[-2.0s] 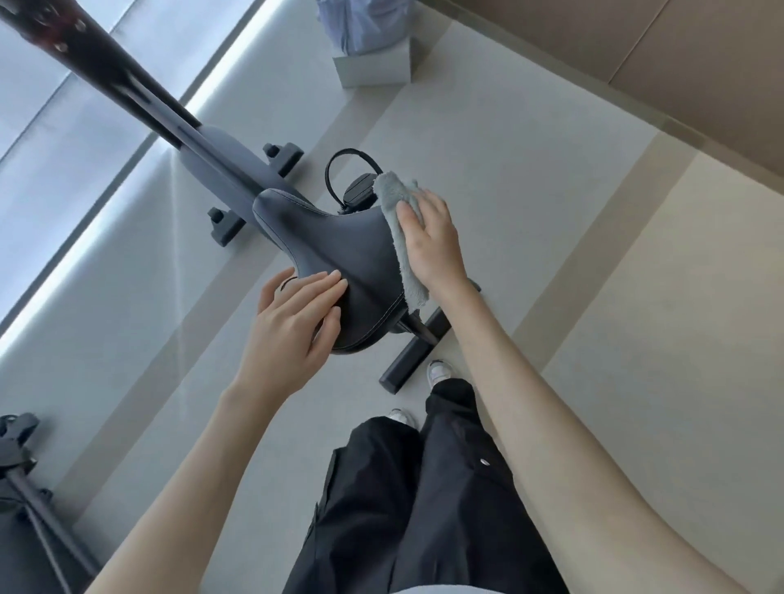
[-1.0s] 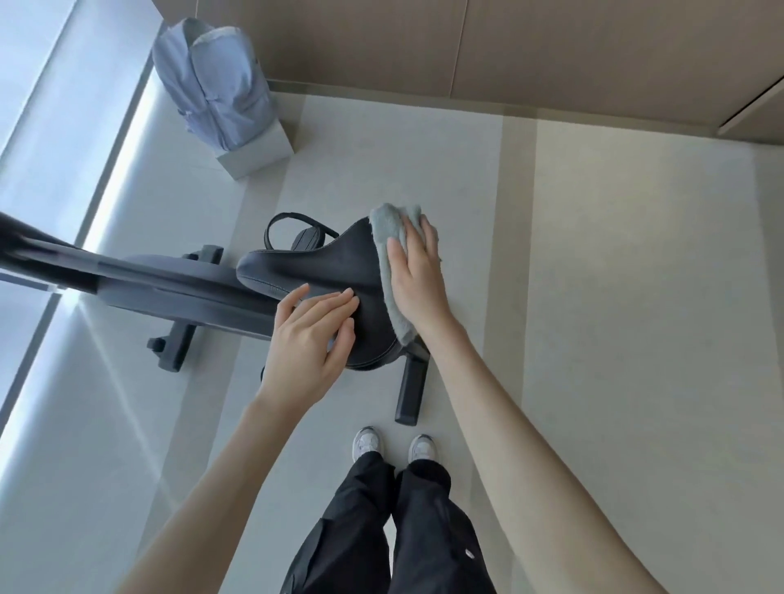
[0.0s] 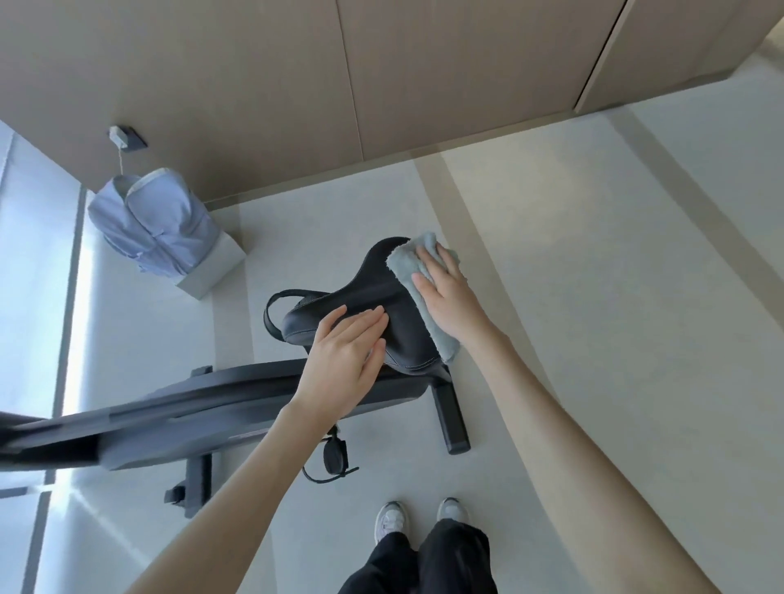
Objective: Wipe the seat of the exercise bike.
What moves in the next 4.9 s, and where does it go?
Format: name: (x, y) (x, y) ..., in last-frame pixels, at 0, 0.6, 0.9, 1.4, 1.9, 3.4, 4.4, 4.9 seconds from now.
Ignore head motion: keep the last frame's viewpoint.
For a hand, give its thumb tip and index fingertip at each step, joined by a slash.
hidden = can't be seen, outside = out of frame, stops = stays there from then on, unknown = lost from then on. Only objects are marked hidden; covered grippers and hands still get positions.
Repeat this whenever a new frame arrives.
light blue-gray cleaning cloth: (419, 282) (431, 318) (423, 295) (415, 270) (437, 310) (401, 329) (407, 327) (355, 303)
left hand: (377, 339)/(384, 320) (381, 346)/(385, 320) (384, 341)/(386, 316) (378, 342)/(385, 318) (351, 339)/(363, 323) (275, 354)/(292, 331) (281, 361)/(289, 329) (276, 360)/(272, 320)
right hand: (418, 269)/(418, 244) (428, 326)/(435, 295) (421, 288)/(419, 260) (415, 262)/(410, 242) (439, 309)/(442, 288) (367, 337)/(351, 306) (384, 351)/(397, 309) (289, 337)/(300, 301)

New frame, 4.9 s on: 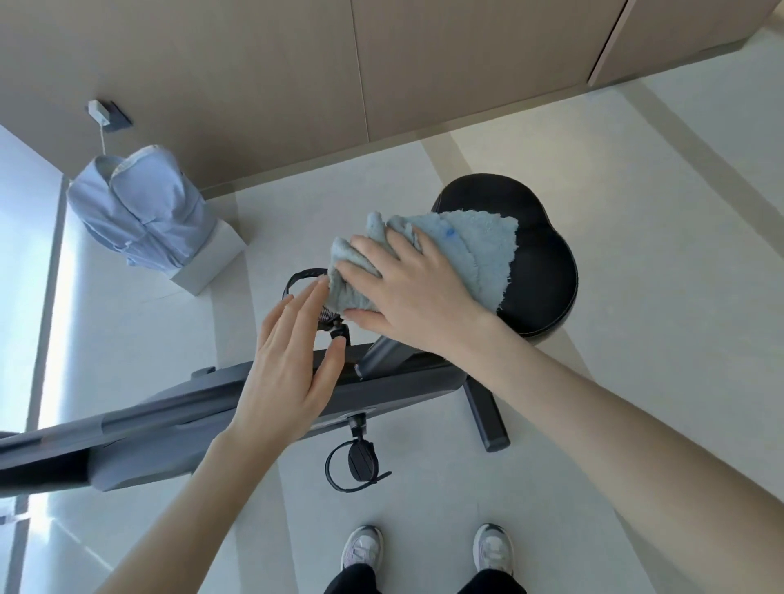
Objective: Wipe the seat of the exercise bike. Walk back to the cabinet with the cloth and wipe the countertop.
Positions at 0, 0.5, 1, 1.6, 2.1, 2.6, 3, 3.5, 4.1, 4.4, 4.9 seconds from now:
light blue-gray cleaning cloth: (435, 255) (506, 259) (490, 250) (495, 246) (479, 216) (495, 239) (499, 251) (483, 224) (700, 266) outside hidden
left hand: (339, 332)/(327, 280) (391, 339)/(372, 295) (388, 310)/(375, 294) (398, 301)/(374, 278) (403, 310)/(386, 283) (403, 304)/(385, 279) (403, 306)/(386, 280) (400, 315)/(385, 272) (525, 243)/(513, 186) outside unknown
right hand: (351, 303)/(356, 258) (477, 311)/(471, 258) (448, 255)/(445, 218) (469, 276)/(466, 244) (454, 204)/(453, 186) (475, 272)/(470, 232) (480, 264)/(474, 226) (449, 234)/(450, 212) (698, 238)/(671, 204) outside unknown

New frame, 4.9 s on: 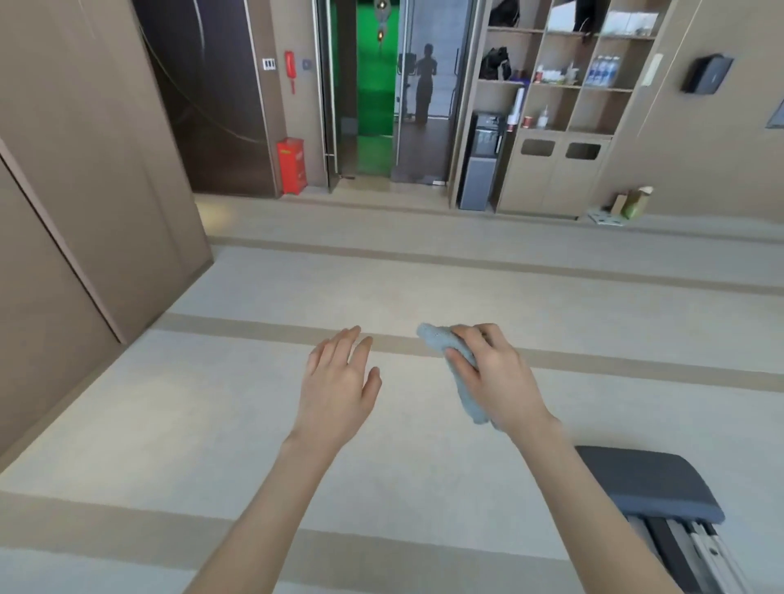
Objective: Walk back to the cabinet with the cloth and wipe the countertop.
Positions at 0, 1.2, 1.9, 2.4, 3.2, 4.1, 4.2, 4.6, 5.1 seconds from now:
light blue-gray cleaning cloth: (457, 361) (529, 210) (544, 167) (543, 152) (558, 125) (557, 113) stops
left hand: (369, 374)/(363, 345) (489, 215)/(488, 202) (513, 172)/(512, 164) (517, 156)/(516, 151) (538, 132)/(538, 127) (543, 116)/(542, 113) stops
right hand: (452, 348)/(451, 330) (526, 203)/(532, 198) (543, 164)/(548, 162) (541, 150)/(545, 148) (558, 123)/(561, 122) (556, 112)/(558, 111) stops

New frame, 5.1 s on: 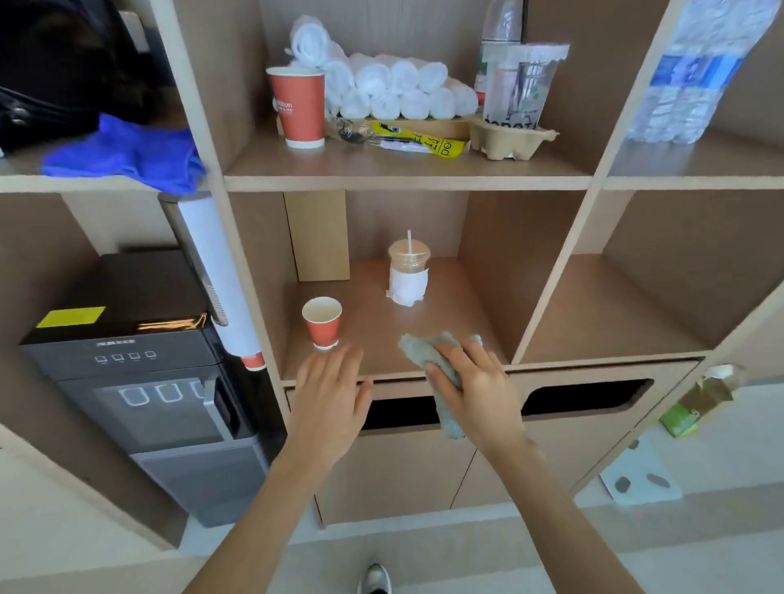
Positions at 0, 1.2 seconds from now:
light blue-gray cleaning cloth: (439, 370) (413, 335)
left hand: (361, 380)/(354, 356) (378, 322)/(368, 314)
right hand: (433, 367)/(440, 351) (388, 339)/(391, 329)

